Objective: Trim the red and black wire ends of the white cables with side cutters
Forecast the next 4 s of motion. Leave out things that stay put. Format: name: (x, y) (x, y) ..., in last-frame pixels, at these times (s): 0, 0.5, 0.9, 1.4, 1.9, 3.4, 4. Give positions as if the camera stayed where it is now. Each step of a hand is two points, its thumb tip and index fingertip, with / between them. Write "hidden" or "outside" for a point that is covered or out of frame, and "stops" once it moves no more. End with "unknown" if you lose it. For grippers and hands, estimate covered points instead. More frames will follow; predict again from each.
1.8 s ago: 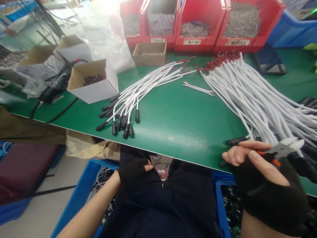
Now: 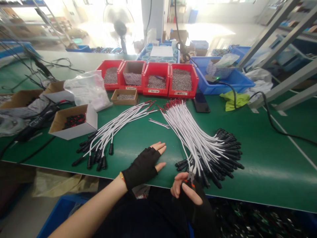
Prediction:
orange-handled side cutters: (191, 177) (191, 175) (191, 175) (190, 175) (189, 175) (163, 191) (163, 189)
left hand: (163, 163)/(167, 149) (169, 164)/(175, 152) (157, 180)/(165, 165) (159, 183)/(159, 160) (164, 180)/(165, 157) (159, 191)/(163, 171) (154, 195)/(157, 177)
right hand: (183, 181)/(178, 180) (183, 181)/(177, 179) (183, 181)/(177, 179) (181, 180)/(176, 179) (181, 180)/(176, 178) (160, 196)/(163, 178) (159, 193)/(163, 176)

